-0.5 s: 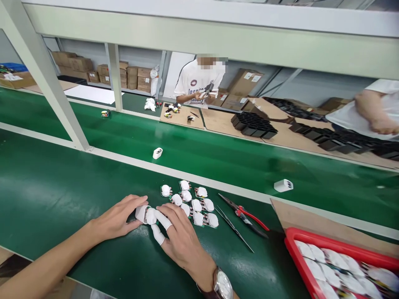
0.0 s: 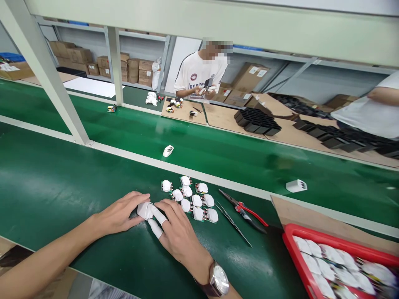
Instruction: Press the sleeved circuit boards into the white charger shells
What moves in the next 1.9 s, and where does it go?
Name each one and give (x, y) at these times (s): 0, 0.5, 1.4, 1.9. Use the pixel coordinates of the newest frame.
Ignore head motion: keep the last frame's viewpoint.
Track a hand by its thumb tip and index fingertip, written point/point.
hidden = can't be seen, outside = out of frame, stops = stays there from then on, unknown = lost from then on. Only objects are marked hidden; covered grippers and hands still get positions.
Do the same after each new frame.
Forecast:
left hand: (141, 215)/(150, 196) (140, 221)/(151, 195) (142, 218)/(150, 206) (145, 215)/(145, 221)
right hand: (159, 219)/(151, 216) (148, 219)/(144, 210) (154, 219)/(151, 202) (175, 211)/(178, 212)

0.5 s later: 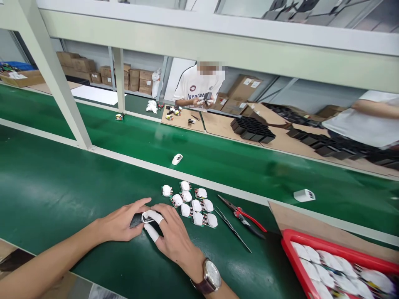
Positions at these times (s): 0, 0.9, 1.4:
left hand: (141, 224)/(152, 198) (144, 222)/(152, 209) (147, 218)/(146, 224)
right hand: (150, 223)/(146, 213) (155, 222)/(153, 206) (176, 215)/(179, 216)

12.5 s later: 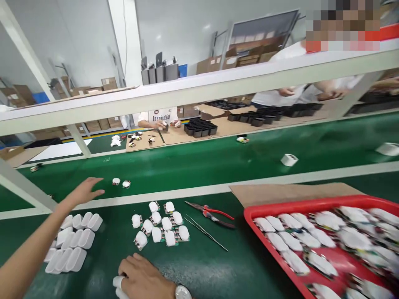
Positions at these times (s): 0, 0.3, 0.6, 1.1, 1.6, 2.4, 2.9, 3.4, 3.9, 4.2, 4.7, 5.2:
white charger shell: (95, 222) (95, 222) (95, 222) (89, 228) (107, 253) (119, 264) (117, 268) (116, 268) (119, 268) (122, 268) stops
white-sleeved circuit board: (141, 240) (141, 240) (132, 246) (115, 256) (136, 278) (141, 278) (126, 264) (124, 266) hidden hidden hidden hidden
white-sleeved circuit board: (116, 181) (120, 187) (126, 194) (117, 231) stops
white-sleeved circuit board: (127, 184) (130, 184) (131, 195) (135, 224) stops
left hand: (104, 192)/(101, 182) (135, 189)/(132, 182) (134, 202)/(132, 195) (97, 230)/(93, 223) (109, 261)/(108, 262) (117, 275)/(120, 246) (114, 277)/(118, 244) (116, 279)/(120, 246) (117, 280)/(122, 249) (117, 277)/(120, 262) (118, 276)/(117, 265) (118, 280)/(122, 268)
right hand: (119, 296)/(126, 284) outside/(126, 285) (130, 268)/(127, 256) (116, 271)/(120, 251) outside/(133, 270) (142, 285)/(133, 264) (133, 270)/(117, 254) (129, 270)/(116, 260) (122, 276)/(115, 264) (125, 273)/(118, 265) (127, 274)/(117, 268) (178, 235)/(170, 222)

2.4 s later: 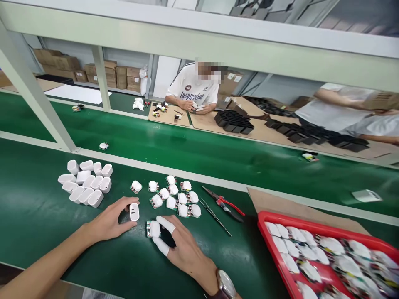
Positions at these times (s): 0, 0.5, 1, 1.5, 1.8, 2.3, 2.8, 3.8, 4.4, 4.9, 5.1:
white-sleeved circuit board: (153, 228) (142, 215) (139, 215) hidden hidden hidden hidden hidden hidden hidden hidden
left hand: (132, 220)/(139, 200) (130, 220)/(140, 197) (132, 222)/(140, 199) (133, 223)/(142, 203) (134, 221)/(138, 211) (135, 221)/(136, 213) (136, 224)/(141, 217) (132, 222)/(138, 216) (135, 222)/(138, 206) stops
right hand: (159, 234)/(155, 218) (153, 221)/(143, 206) (149, 221)/(139, 210) (142, 223)/(139, 213) (144, 221)/(138, 214) (145, 223)/(137, 215) (200, 209)/(196, 197) (164, 179)/(159, 171) (184, 224)/(175, 218) (164, 228)/(156, 234) (158, 223)/(151, 231)

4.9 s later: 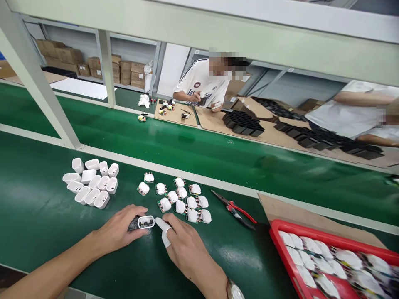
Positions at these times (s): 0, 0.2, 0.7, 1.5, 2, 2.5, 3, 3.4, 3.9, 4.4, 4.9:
white charger shell: (146, 222) (144, 222) (145, 223) (157, 229) (174, 196) (139, 143) (164, 152) stops
white-sleeved circuit board: (143, 189) (143, 189) (143, 189) (143, 189) (143, 189) (143, 189) (151, 224) (158, 221) (156, 220) (152, 220) hidden
white charger shell: (113, 170) (113, 170) (113, 170) (113, 170) (113, 170) (113, 170) (131, 181) (139, 211) (144, 216) (144, 217) (150, 224)
left hand: (143, 230)/(147, 211) (143, 230)/(146, 212) (144, 229)/(145, 216) (143, 229)/(148, 228) (144, 186)/(143, 188) (127, 147)/(122, 150) (132, 178)/(126, 186) (141, 227)/(145, 200) (144, 225)/(151, 200) (142, 222)/(153, 203) (146, 228)/(154, 203)
right hand: (175, 235)/(166, 242) (168, 230)/(160, 237) (173, 229)/(165, 234) (231, 225)/(224, 217) (185, 210)/(180, 205) (152, 178)/(153, 176) (153, 231)/(157, 230) (167, 228)/(163, 218) (166, 229)/(162, 217) (163, 231)/(157, 228) (155, 234)/(152, 225)

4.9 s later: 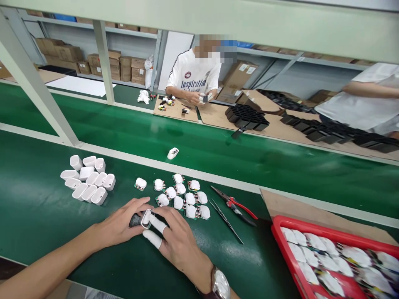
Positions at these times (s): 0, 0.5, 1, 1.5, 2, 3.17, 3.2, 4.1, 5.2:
white-sleeved circuit board: (140, 184) (140, 184) (140, 184) (140, 184) (140, 184) (140, 184) (140, 184) (137, 186) (157, 208)
white charger shell: (147, 219) (149, 220) (150, 218) (150, 220) (149, 220) (152, 221) (152, 220) (128, 142) (128, 142)
white charger shell: (109, 181) (109, 181) (109, 181) (109, 181) (109, 181) (109, 181) (109, 181) (107, 179) (135, 212)
left hand: (143, 223)/(150, 198) (140, 225)/(144, 217) (141, 224)/(147, 215) (144, 225)/(149, 216) (143, 225)/(148, 208) (145, 227)/(147, 233) (146, 227)/(147, 233) (114, 185)/(106, 179) (140, 233)/(147, 204)
right hand: (151, 229)/(147, 219) (152, 226)/(146, 219) (159, 222)/(154, 213) (234, 231)/(228, 222) (186, 238)/(176, 237) (237, 235)/(229, 226) (236, 234)/(229, 226) (144, 193)/(137, 188) (160, 216)/(161, 202)

